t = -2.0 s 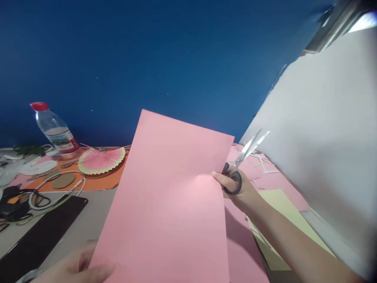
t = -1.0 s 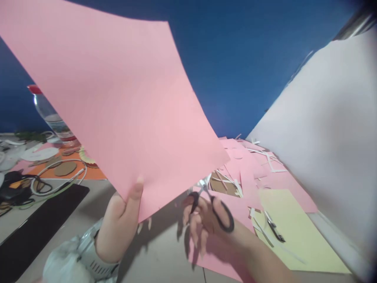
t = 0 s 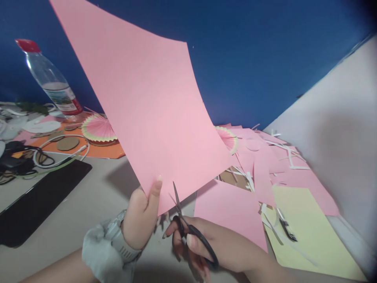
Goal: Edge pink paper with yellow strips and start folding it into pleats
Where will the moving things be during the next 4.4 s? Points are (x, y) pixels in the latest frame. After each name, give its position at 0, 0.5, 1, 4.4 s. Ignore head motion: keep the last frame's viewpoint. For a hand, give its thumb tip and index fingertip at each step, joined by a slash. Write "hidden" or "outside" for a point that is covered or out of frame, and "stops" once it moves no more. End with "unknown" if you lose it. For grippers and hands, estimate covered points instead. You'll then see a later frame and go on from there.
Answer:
large pink paper sheet: (150, 110) (151, 110) (153, 109) (150, 124)
black-handled scissors: (182, 220) (182, 221) (183, 223) (198, 211)
left hand: (162, 180)/(162, 205) (162, 180)/(167, 192) (162, 181)/(166, 195) (157, 176)/(162, 180)
right hand: (188, 236)/(169, 237) (188, 236)/(170, 238) (189, 236)/(172, 242) (199, 222)/(179, 225)

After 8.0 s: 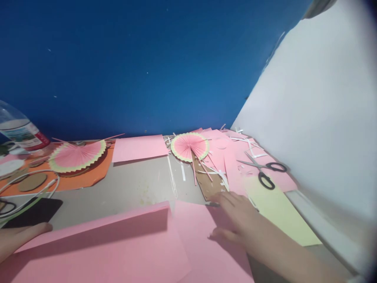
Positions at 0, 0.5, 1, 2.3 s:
large pink paper sheet: hidden hidden (126, 253) (124, 277)
medium pink paper sheet: (209, 244) (206, 237) hidden (164, 247)
small pink paper rectangle: (140, 148) (140, 148) (140, 148) (131, 188)
right hand: (215, 226)/(209, 201) (216, 207)/(214, 209) unknown

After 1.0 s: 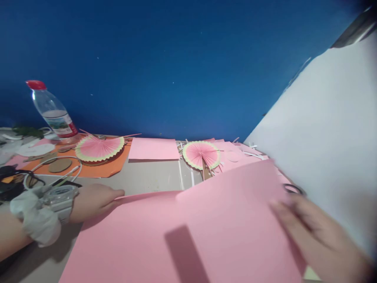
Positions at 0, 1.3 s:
large pink paper sheet: (135, 244) (138, 264)
small pink paper rectangle: (154, 149) (144, 184)
left hand: (121, 197)/(117, 202) (112, 200)/(128, 187)

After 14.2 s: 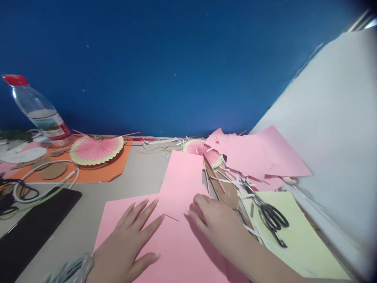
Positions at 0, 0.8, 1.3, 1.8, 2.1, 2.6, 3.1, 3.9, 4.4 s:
wide pink paper strip: (168, 208) (160, 202) (161, 212) (159, 206) (157, 204) (157, 207) (157, 207) (157, 206) (156, 204)
left hand: (155, 252)/(165, 218) (150, 239)/(148, 201) (152, 238)/(157, 206) (156, 249)/(159, 208) (152, 238)/(151, 202) (151, 248)/(157, 209) (152, 245)/(156, 208) (152, 243)/(157, 208) (141, 226)/(143, 199)
right hand: (189, 214)/(193, 214) (179, 215)/(173, 215) (176, 224)/(167, 211) unknown

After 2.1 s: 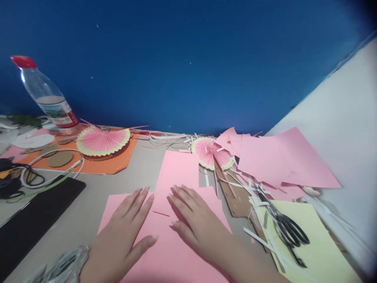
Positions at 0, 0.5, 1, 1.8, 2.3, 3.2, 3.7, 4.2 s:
small pink paper rectangle: (178, 171) (178, 171) (178, 171) (178, 171) (178, 171) (152, 188) (149, 187) (145, 186)
wide pink paper strip: (162, 203) (161, 205) (161, 205) (161, 204) (160, 202) (151, 211) (133, 191) (116, 172)
left hand: (154, 238)/(156, 200) (153, 248)/(161, 208) (154, 245)/(160, 206) (154, 242)/(162, 207) (144, 223)/(147, 196) (139, 206)/(142, 196) unknown
right hand: (173, 224)/(168, 197) (173, 230)/(165, 202) (173, 226)/(165, 201) (173, 224)/(166, 201) (185, 212)/(172, 200) (182, 232)/(168, 221) (194, 199)/(200, 186) (197, 202)/(204, 196)

